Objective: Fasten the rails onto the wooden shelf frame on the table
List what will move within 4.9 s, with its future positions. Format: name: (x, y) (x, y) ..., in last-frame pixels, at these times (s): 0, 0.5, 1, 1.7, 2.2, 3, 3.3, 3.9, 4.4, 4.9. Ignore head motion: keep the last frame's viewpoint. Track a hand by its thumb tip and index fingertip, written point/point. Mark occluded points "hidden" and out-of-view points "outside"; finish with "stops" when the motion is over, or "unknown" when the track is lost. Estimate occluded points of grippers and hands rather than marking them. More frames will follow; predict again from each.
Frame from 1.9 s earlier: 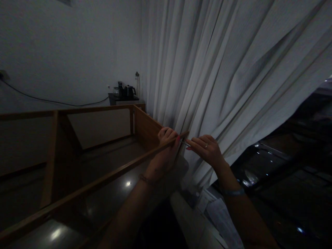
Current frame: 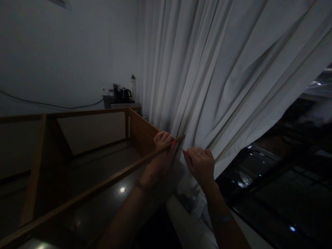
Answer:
right hand: (184, 151)/(188, 158) (183, 150)/(183, 163) (186, 152)/(185, 149) (179, 153)/(184, 153) (186, 144)/(183, 153) (183, 151)/(184, 153) (184, 151)/(178, 157) (183, 150)/(175, 156) (187, 156)/(182, 153) (184, 154)/(180, 153)

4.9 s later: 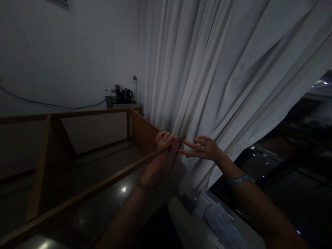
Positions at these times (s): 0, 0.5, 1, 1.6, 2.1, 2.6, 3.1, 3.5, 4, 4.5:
small metal hex key: (183, 149) (182, 147) (179, 147) (179, 147) (187, 149) (184, 161) (186, 153) (179, 143) hidden hidden
right hand: (185, 154)/(180, 153) (183, 155)/(180, 151) (179, 155)/(176, 150) (180, 157)/(177, 153) (192, 159)/(187, 158) (186, 168)/(185, 168) (193, 162)/(185, 163) (188, 147)/(178, 153) (179, 155)/(170, 159) (190, 155)/(178, 158)

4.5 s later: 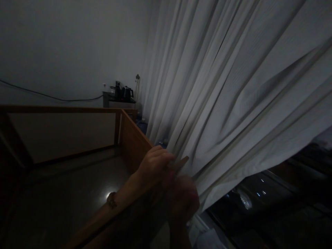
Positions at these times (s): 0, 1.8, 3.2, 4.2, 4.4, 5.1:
left hand: (174, 167)/(173, 164) (171, 165)/(167, 170) (172, 167)/(165, 172) stops
right hand: (193, 195)/(173, 194) (177, 188)/(161, 187) (181, 188)/(184, 184) (183, 185)/(184, 191) (186, 184)/(187, 200) (183, 183)/(181, 208)

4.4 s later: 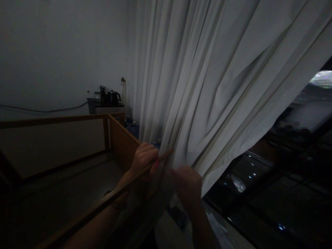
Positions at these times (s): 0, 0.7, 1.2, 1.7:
right hand: (171, 170)/(176, 184) (170, 170)/(170, 191) (170, 167)/(168, 183) (178, 168)/(177, 188)

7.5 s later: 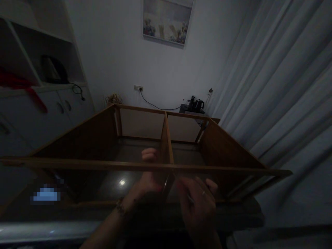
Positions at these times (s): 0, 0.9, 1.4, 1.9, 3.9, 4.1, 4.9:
small metal hex key: hidden hidden hidden hidden hidden (173, 187) (164, 193)
left hand: (162, 192)/(158, 157) (176, 170)/(171, 168) unknown
right hand: (181, 182)/(177, 184) (174, 173)/(174, 178) (175, 172)/(192, 171) (178, 170)/(194, 169) (195, 197)/(184, 191) (191, 199)/(179, 191) (178, 202)/(170, 195)

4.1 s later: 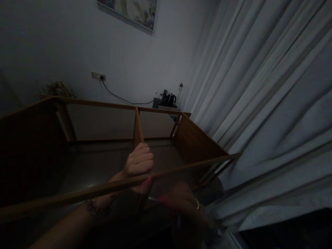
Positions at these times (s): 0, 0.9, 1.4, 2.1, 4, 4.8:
small metal hex key: (154, 199) (143, 204) (169, 152) hidden hidden hidden
right hand: (174, 207)/(160, 201) (159, 208)/(150, 203) (174, 160)/(170, 159) (159, 153)/(155, 153) (151, 155)/(148, 155) (153, 155)/(141, 151)

